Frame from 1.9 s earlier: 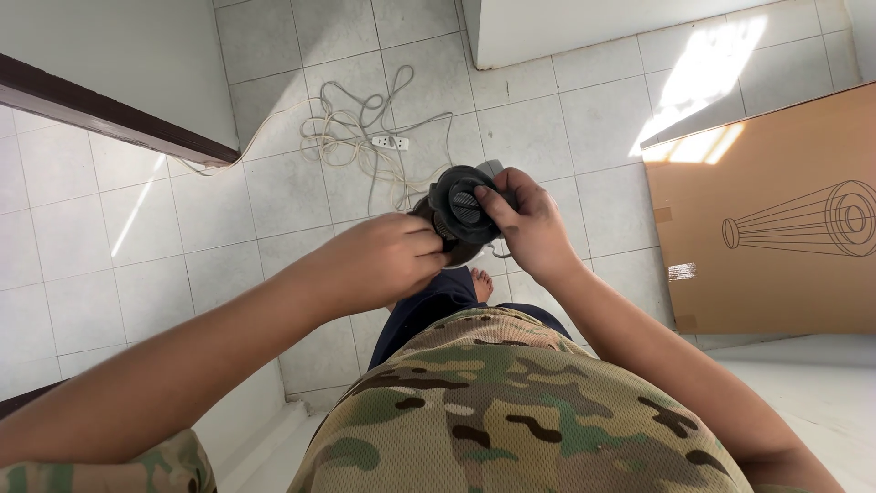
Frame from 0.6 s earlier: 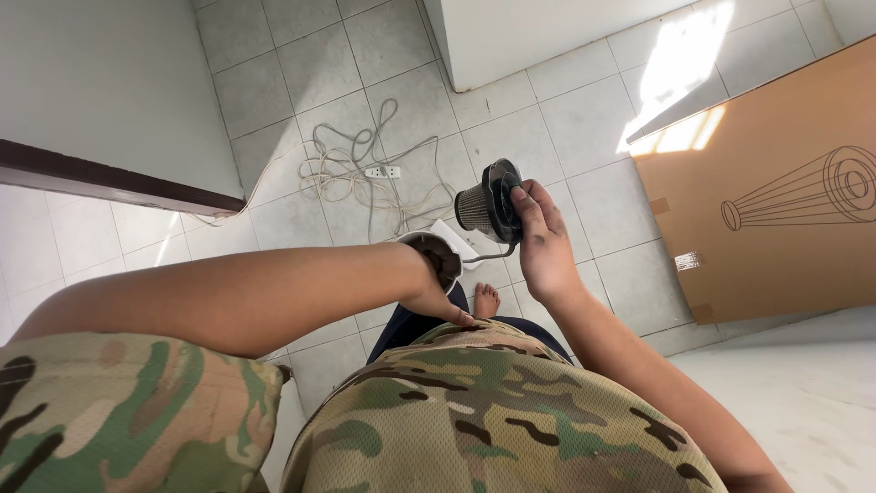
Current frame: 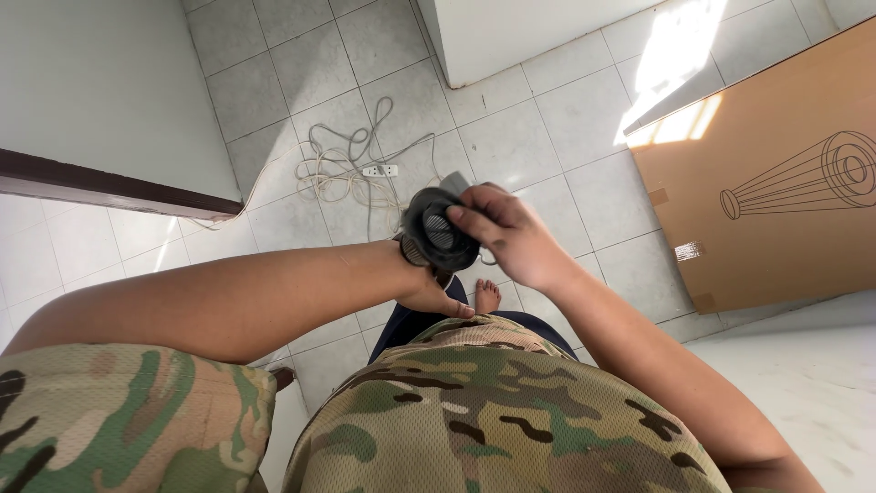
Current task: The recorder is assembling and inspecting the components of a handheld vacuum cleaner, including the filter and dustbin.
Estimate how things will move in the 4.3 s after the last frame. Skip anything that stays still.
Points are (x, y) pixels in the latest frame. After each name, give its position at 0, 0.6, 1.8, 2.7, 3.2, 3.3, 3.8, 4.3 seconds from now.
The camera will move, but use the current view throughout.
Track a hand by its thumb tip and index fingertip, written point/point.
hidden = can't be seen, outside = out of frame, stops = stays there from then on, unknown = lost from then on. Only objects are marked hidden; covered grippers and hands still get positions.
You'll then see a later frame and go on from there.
black round vacuum filter: (439, 229) (417, 232) (394, 221) (399, 228) (410, 230) stops
grey vacuum motor unit with handle: (456, 185) (444, 193) (491, 188) (472, 216) (462, 231) (464, 231) (467, 212) (465, 217)
white vacuum dustbin with wand and floor head: (427, 263) (419, 266) (414, 254) (405, 252) (413, 251) (414, 250) (413, 242) (414, 242)
left hand: (469, 320)/(434, 285) (454, 322)/(418, 288) (456, 291)/(417, 261) (384, 270)/(382, 227) (404, 257)/(402, 201) (404, 254)/(404, 199) (397, 253)/(403, 209) (398, 258)/(388, 231)
right hand: (457, 206)/(468, 223) (425, 220)/(447, 226) (399, 211)/(427, 195) (408, 217)/(436, 202) (413, 212)/(444, 207) (419, 209)/(445, 207) (448, 237)/(447, 215) (448, 247)/(447, 223)

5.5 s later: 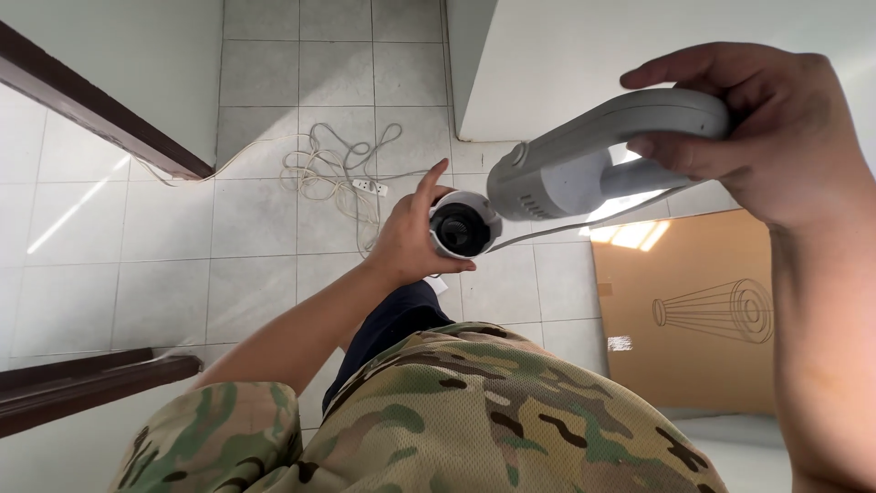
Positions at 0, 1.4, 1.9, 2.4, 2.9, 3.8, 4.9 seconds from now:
grey vacuum motor unit with handle: (589, 162) (534, 184) (548, 198) (511, 192) (502, 197) (503, 176) (489, 172)
white vacuum dustbin with wand and floor head: (463, 227) (488, 221) (496, 231) (470, 216) (458, 223) (453, 215) (464, 204)
left hand: (472, 273)/(444, 163) (516, 253)/(503, 176) (527, 258)/(522, 182) (499, 251)/(508, 177) (496, 253)/(476, 180) (472, 257)/(486, 176) (486, 240)/(497, 168)
right hand: (640, 153)/(639, 83) (568, 170)/(561, 134) (610, 180)/(591, 147) (580, 172)/(552, 144) (556, 173)/(552, 163) (575, 148)/(566, 122) (532, 147)/(535, 131)

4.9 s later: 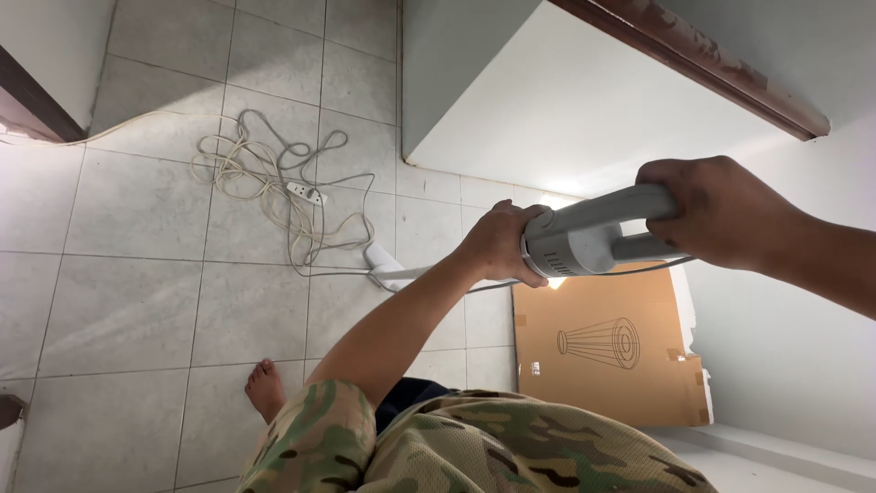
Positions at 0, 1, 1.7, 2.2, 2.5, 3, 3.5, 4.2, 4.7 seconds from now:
grey vacuum motor unit with handle: (589, 234) (595, 230) (600, 206) (601, 216) (578, 206) (461, 145) (217, 103) (111, 111) (163, 175)
white vacuum dustbin with wand and floor head: (512, 251) (512, 255) (535, 236) (539, 256) (528, 248) (443, 204) (299, 199) (233, 188) (253, 226)
left hand: (537, 289)/(548, 222) (528, 279)/(557, 222) (559, 244)/(561, 195) (531, 241)/(563, 211) (531, 233)/(549, 196) (508, 222)/(456, 94) (260, 155)/(208, 70) (107, 147)/(48, 36) (149, 169)/(140, 121)
right hand: (647, 223)/(645, 208) (651, 234)/(637, 210) (654, 186)/(641, 169) (659, 201)/(642, 176) (640, 181)/(622, 153) (460, 108)/(463, 114) (432, 105)/(417, 104) (359, 225)/(356, 223) (294, 266)/(299, 231)

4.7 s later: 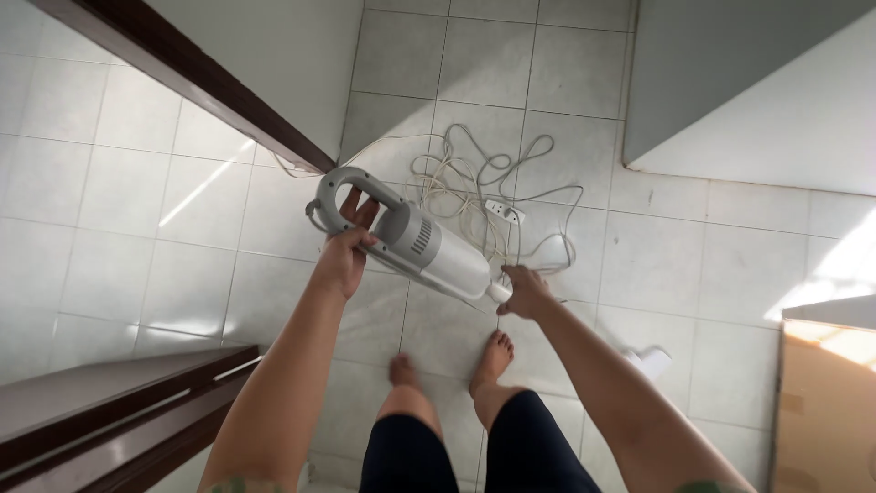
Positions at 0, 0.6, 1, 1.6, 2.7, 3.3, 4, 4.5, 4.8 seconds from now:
white vacuum dustbin with wand and floor head: (458, 267) (450, 253) (437, 250) (440, 249) (427, 247) stops
white power strip: (504, 212) (504, 212) (504, 212) (504, 212) (485, 244) (484, 236) (487, 238) (481, 235) (469, 225)
grey power plug with cord: (511, 214) (511, 214) (511, 214) (511, 214) (491, 236) (490, 236) (499, 240) (495, 240) (492, 236)
left hand: (369, 241)/(361, 187) (424, 265)/(402, 221) (451, 275)/(468, 245) (446, 275)/(469, 249) (477, 245)/(485, 222) (477, 247)/(476, 238) (477, 249)/(477, 233) (473, 250)/(473, 229) (432, 267)/(448, 238)
right hand: (499, 310)/(503, 267) (476, 278)/(485, 270) (472, 280)/(478, 273) (475, 284)/(479, 277) (488, 240)/(492, 235) (490, 240)/(492, 238) (502, 247)/(505, 243) (497, 249)/(500, 246) (480, 256)/(481, 241)

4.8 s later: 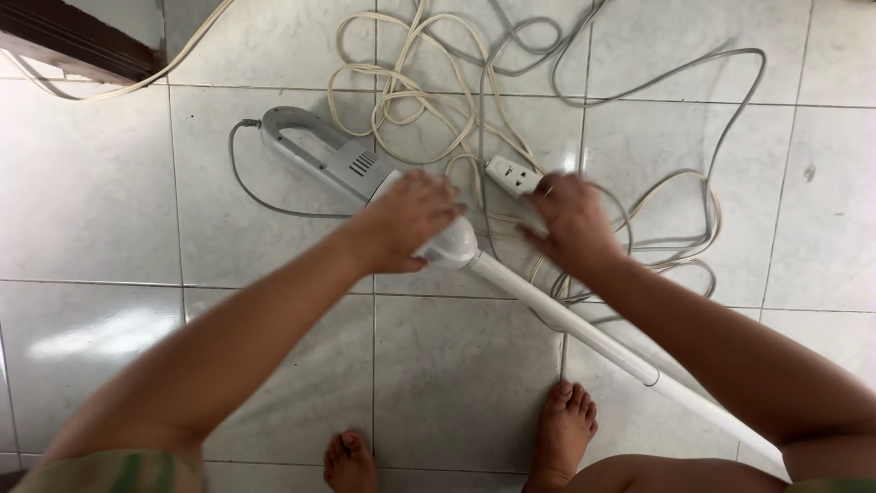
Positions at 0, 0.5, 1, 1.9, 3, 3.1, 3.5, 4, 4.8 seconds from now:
grey vacuum motor unit with handle: (331, 153) (324, 145) (324, 140) (331, 115) (321, 175) (318, 174) (324, 176) (276, 163) hidden
white vacuum dustbin with wand and floor head: (424, 219) (410, 208) (406, 205) (406, 187) (417, 213) (417, 212) (424, 215) (447, 220) hidden
left hand: (431, 256)/(462, 200) (457, 243)/(471, 228) (451, 241)/(467, 229) (447, 248)/(474, 220) (464, 253)/(480, 216) (463, 254)/(471, 210) (268, 164)/(223, 176) (21, 112)/(82, 130) unknown
right hand: (523, 233)/(527, 204) (468, 279)/(486, 275) (472, 283)/(483, 275) (480, 281)/(489, 279) (507, 263)/(516, 247) (508, 262)/(517, 243) (481, 255)/(492, 225) (519, 250)/(513, 186) unknown

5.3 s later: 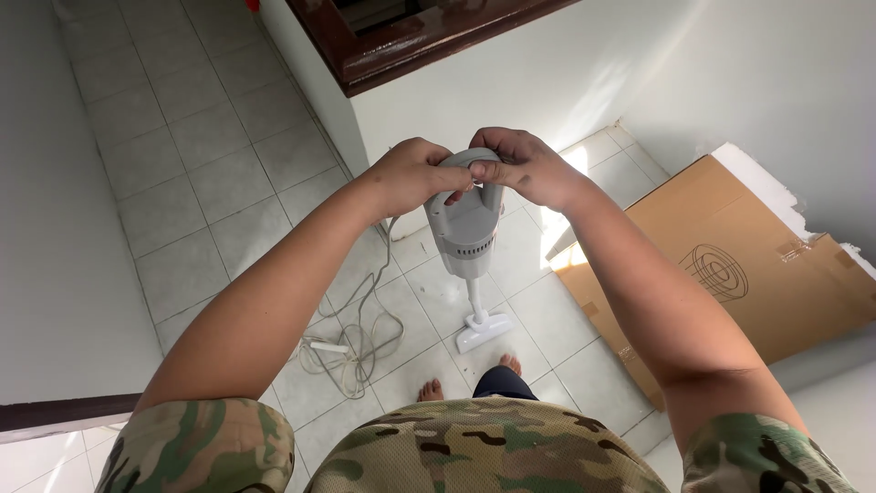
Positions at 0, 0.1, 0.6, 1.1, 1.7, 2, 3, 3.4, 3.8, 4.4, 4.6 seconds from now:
grey vacuum motor unit with handle: (464, 208) (471, 214) (535, 200) (548, 176) (530, 211) (522, 219) (531, 246) (523, 243) (531, 232) (501, 234) (455, 203)
white vacuum dustbin with wand and floor head: (468, 262) (475, 268) (531, 262) (556, 244) (527, 272) (519, 285) (514, 308) (512, 307) (520, 298) (501, 299) (476, 272)
left hand: (467, 181)/(454, 198) (476, 184)/(459, 203) (575, 151)/(548, 183) (566, 121)/(536, 154) (532, 201)/(510, 198) (518, 206)/(510, 198) (545, 234)/(565, 188) (538, 236)/(548, 194) (550, 224)/(564, 180) (508, 220)/(518, 178) (461, 182)/(451, 143)
right hand: (469, 167)/(474, 167) (478, 168)/(481, 171) (545, 114)/(538, 147) (571, 147)/(540, 157) (580, 159)/(548, 164) (579, 236)/(561, 211) (537, 286)/(557, 212) (555, 283)/(567, 227) (589, 292)/(572, 256) (570, 284)/(552, 250) (577, 283)/(565, 248)

